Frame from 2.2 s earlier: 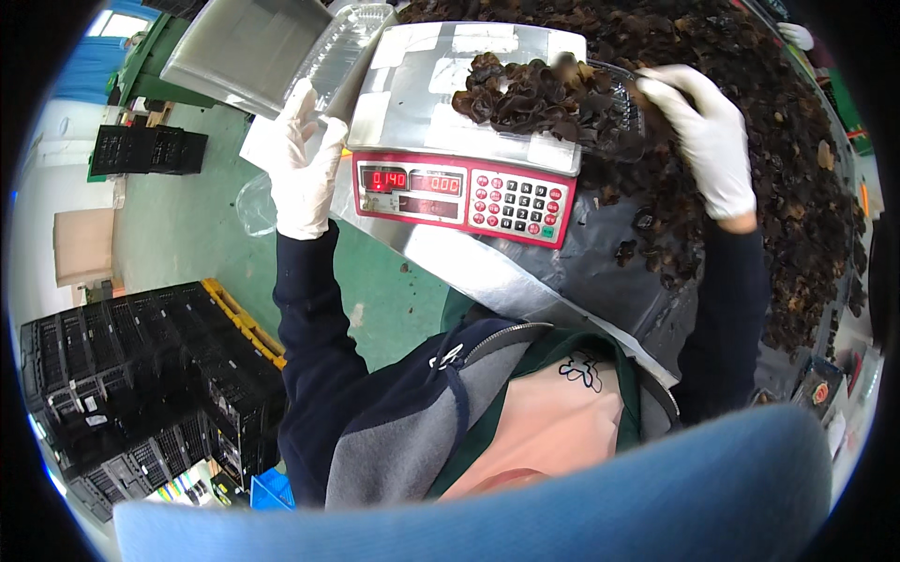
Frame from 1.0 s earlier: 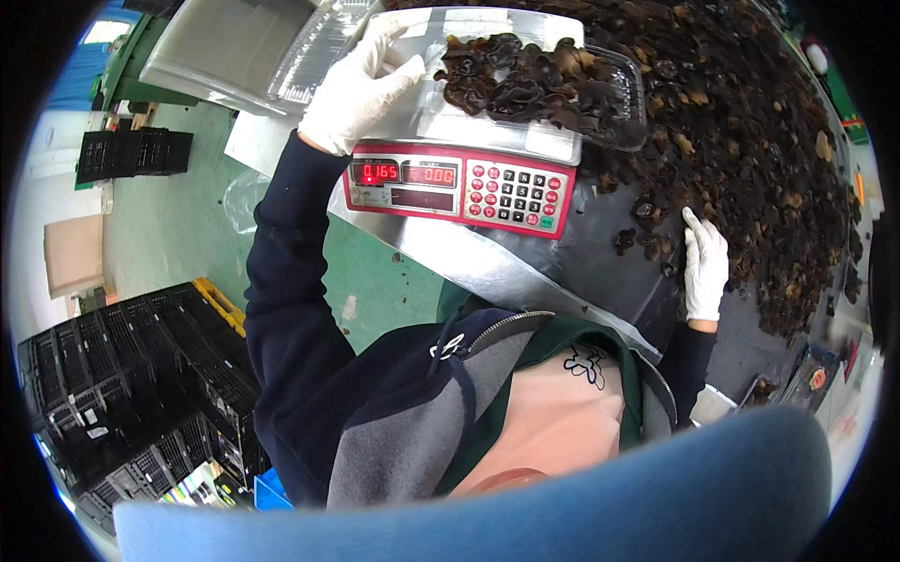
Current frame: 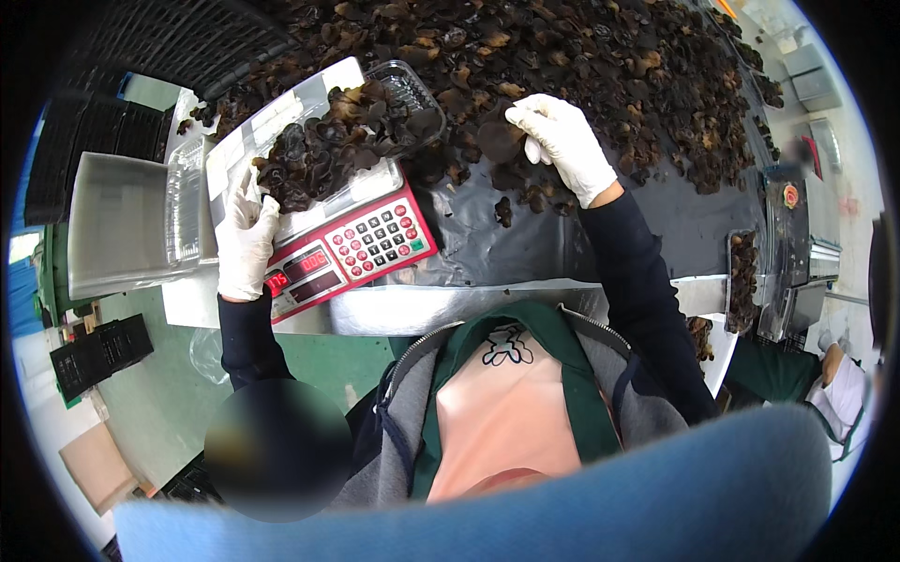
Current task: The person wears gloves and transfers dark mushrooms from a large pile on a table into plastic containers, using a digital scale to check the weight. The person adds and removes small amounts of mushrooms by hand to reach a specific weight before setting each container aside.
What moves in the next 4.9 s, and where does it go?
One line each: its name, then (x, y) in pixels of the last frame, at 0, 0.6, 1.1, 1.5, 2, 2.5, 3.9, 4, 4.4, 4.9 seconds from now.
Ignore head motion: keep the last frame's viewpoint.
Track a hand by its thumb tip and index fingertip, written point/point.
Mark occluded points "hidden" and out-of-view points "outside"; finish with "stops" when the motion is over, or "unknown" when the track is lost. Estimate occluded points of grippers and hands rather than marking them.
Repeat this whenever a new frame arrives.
clear plastic tray: (352, 138) (352, 138) (352, 138) (352, 138) (352, 138) (440, 151) (728, 259) (733, 259) (732, 250) (732, 250)
dark mushroom piece: (499, 139) (424, 123) hidden hidden hidden hidden hidden hidden hidden hidden
left hand: (273, 200)/(253, 166) (270, 199)/(251, 164) (275, 201)/(255, 167) (248, 211)/(224, 185) (217, 225)/(201, 203) (341, 197)/(326, 154) (169, 187)/(146, 187) (166, 217)/(150, 219) (191, 209)/(189, 212) (172, 230)/(177, 230)
right hand: (512, 115)/(510, 119) (509, 205)/(511, 160) (501, 166)/(508, 152) (358, 119)/(349, 86) (468, 77)/(460, 79) (523, 137)/(533, 150) (727, 303)/(726, 304) (727, 295)/(727, 294) (607, 196)/(631, 162) (562, 131)/(579, 83)

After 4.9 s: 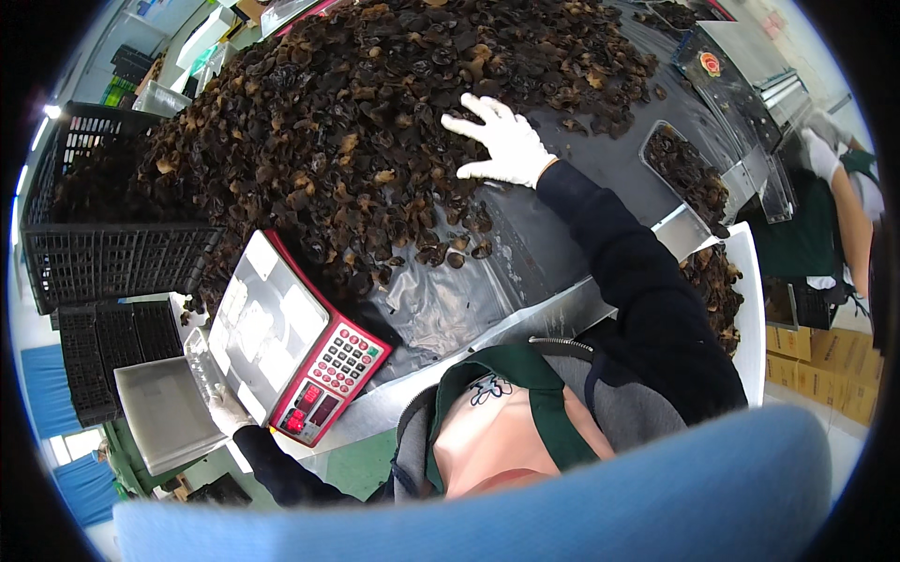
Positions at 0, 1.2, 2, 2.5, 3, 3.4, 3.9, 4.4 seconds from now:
clear plastic tray: (205, 368) (302, 263) (305, 266) (307, 255) stops
handful of dark mushrooms: hidden (505, 108) (289, 267) (291, 279) stops
handful of dark mushrooms: hidden hidden hidden hidden (411, 115) (317, 189) (312, 222) (321, 227)
left hand: (229, 360)/(233, 359) (290, 321)/(286, 315) (305, 295)/(257, 271) (300, 300)/(263, 277) (271, 333)/(232, 325) (281, 315)/(239, 300) (318, 277)/(269, 240) (245, 307)/(218, 283)
right hand: (481, 168)/(470, 117) (484, 121)/(491, 108) (291, 269)/(268, 227) (459, 130)/(451, 113) (401, 122)/(400, 111) (311, 201)/(297, 194) (322, 251)/(284, 227) (351, 167)/(341, 151)

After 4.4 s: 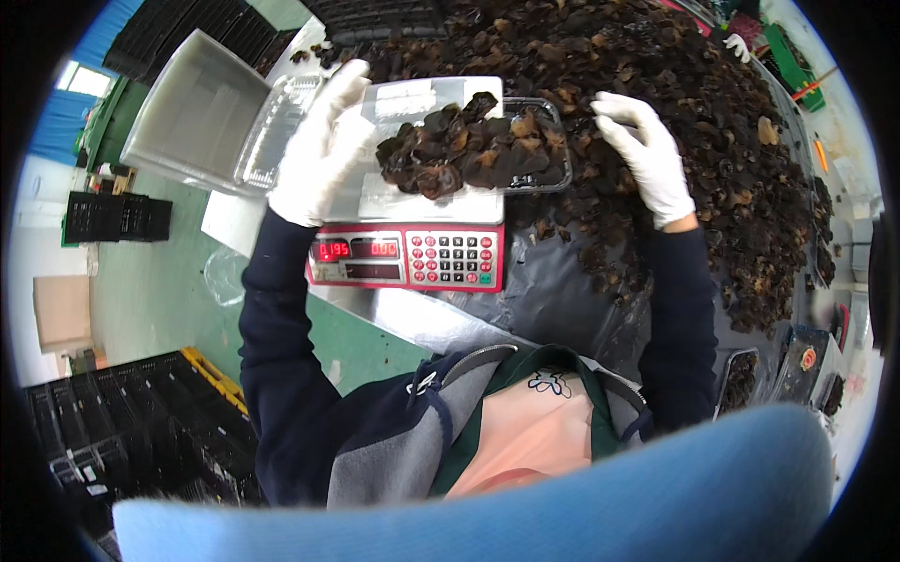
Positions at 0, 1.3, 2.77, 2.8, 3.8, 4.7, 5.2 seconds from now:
clear plastic tray: (475, 145) (475, 145) (475, 145) (475, 145) (474, 148) (547, 190) (675, 387)
left hand: (368, 131)/(354, 75) (344, 181)/(335, 146) (486, 122)/(505, 104) (485, 128)/(504, 112) (339, 176)/(324, 147) (430, 186)/(433, 154) (646, 350)/(659, 315)
right hand: (600, 134)/(599, 109) (563, 150)/(566, 121) (618, 180)/(598, 174) (617, 181)/(599, 175) (548, 122)/(552, 111) (615, 224)/(618, 197) (678, 428)/(686, 419)

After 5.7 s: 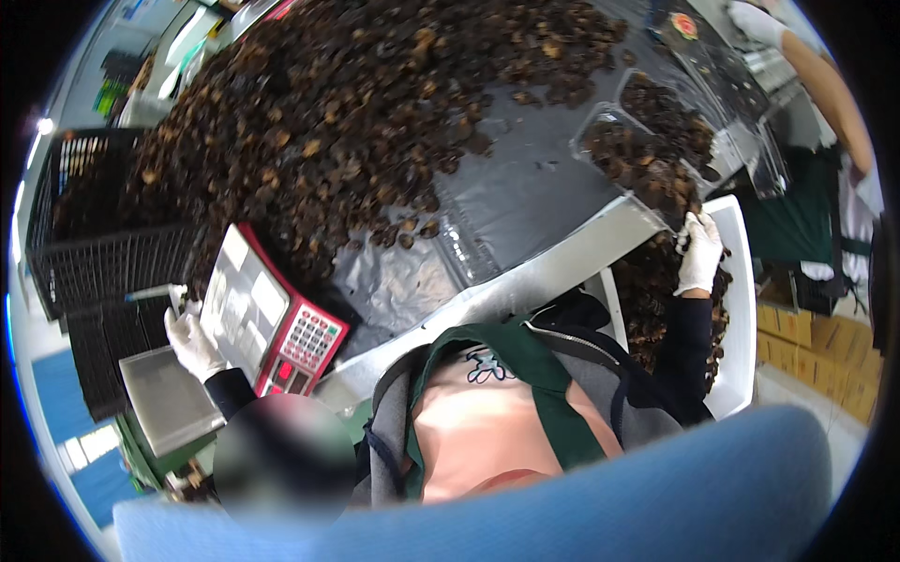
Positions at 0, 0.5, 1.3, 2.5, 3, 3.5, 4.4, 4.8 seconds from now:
clear plastic tray: (637, 166) (611, 150) stops
clear plastic tray: hidden hidden (212, 355) (252, 293) (255, 278) stops
handful of dark mushrooms: hidden hidden hidden (257, 235) (266, 277) (266, 263) stops
dark mushroom piece: hidden hidden hidden hidden hidden (311, 316) (243, 310) hidden
left hand: (195, 314)/(176, 310) (225, 363)/(224, 367) (222, 375)/(224, 379) (244, 319)/(216, 303) (261, 321)/(248, 318) (322, 331)/(310, 326) (240, 313)/(223, 300) (265, 264)/(239, 244)
right hand: (689, 215)/(690, 208) (469, 169)/(471, 124) (367, 211)/(341, 181) (223, 268)/(229, 266) (224, 302)/(222, 285) (301, 330)/(280, 313) (326, 170)/(283, 135) (299, 196)/(287, 183)

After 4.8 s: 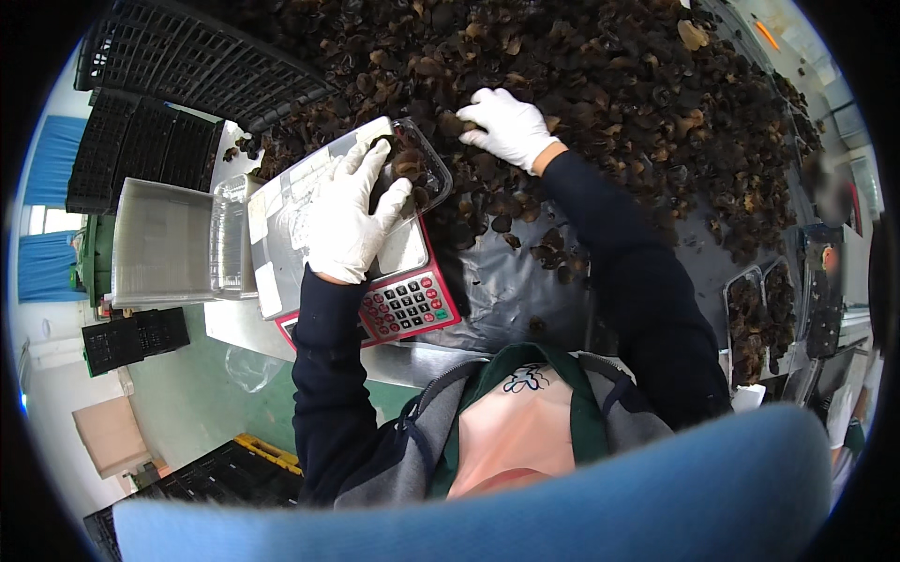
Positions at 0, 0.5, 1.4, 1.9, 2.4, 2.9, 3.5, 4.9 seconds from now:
handful of dark mushrooms: (458, 124) (513, 64) (380, 160) (370, 173) hidden hidden hidden hidden
left hand: (400, 190)/(382, 145) (267, 227)/(227, 201) (344, 251)/(278, 197) (246, 261)/(216, 225) (270, 254)/(239, 218) (329, 238)/(300, 197) (255, 244)/(212, 214) (283, 246)/(285, 221)
right hand: (465, 137)/(460, 114) (506, 84)/(505, 63) (367, 165)/(345, 155) (458, 161)/(437, 125) (442, 173)/(428, 144) (413, 189)/(379, 172) (391, 118)/(380, 105) (470, 151)/(466, 129)

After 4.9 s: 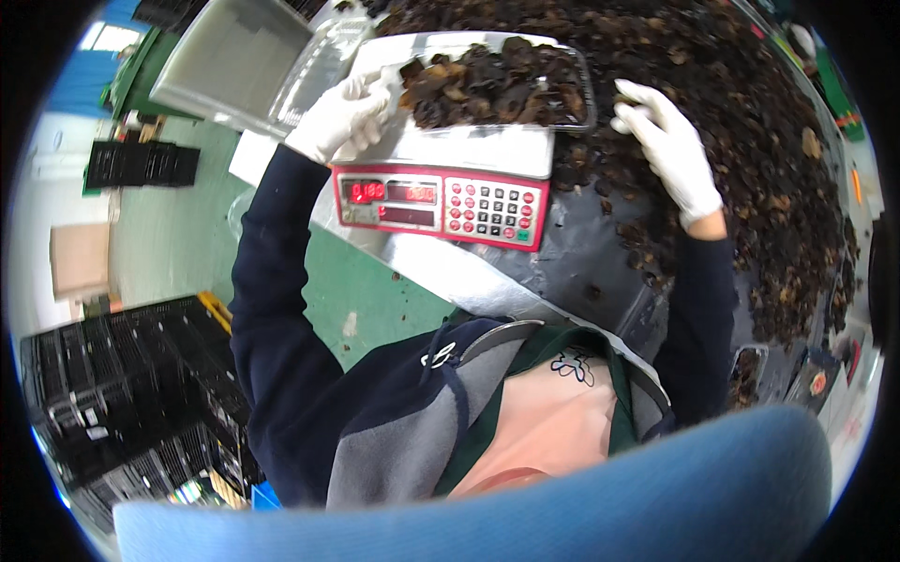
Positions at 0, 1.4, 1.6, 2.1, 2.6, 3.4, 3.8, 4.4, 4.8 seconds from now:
clear plastic tray: (496, 89) (707, 380) (726, 381) (744, 386) stops
left hand: (389, 94)/(395, 75) (680, 251)/(696, 201) (480, 44)/(478, 6) (374, 80)/(366, 52) (496, 142)/(498, 110) (490, 139)/(485, 113) (493, 134)/(486, 110) (489, 128)/(480, 108) (485, 126)/(473, 107)
right hand: (624, 110)/(622, 92) (692, 440)/(689, 436) (705, 439)/(702, 437) (657, 401)/(672, 403) (698, 323)/(705, 322) (778, 375)/(773, 387) (779, 378)/(772, 384) (776, 375)/(771, 384) (784, 373)/(781, 376)

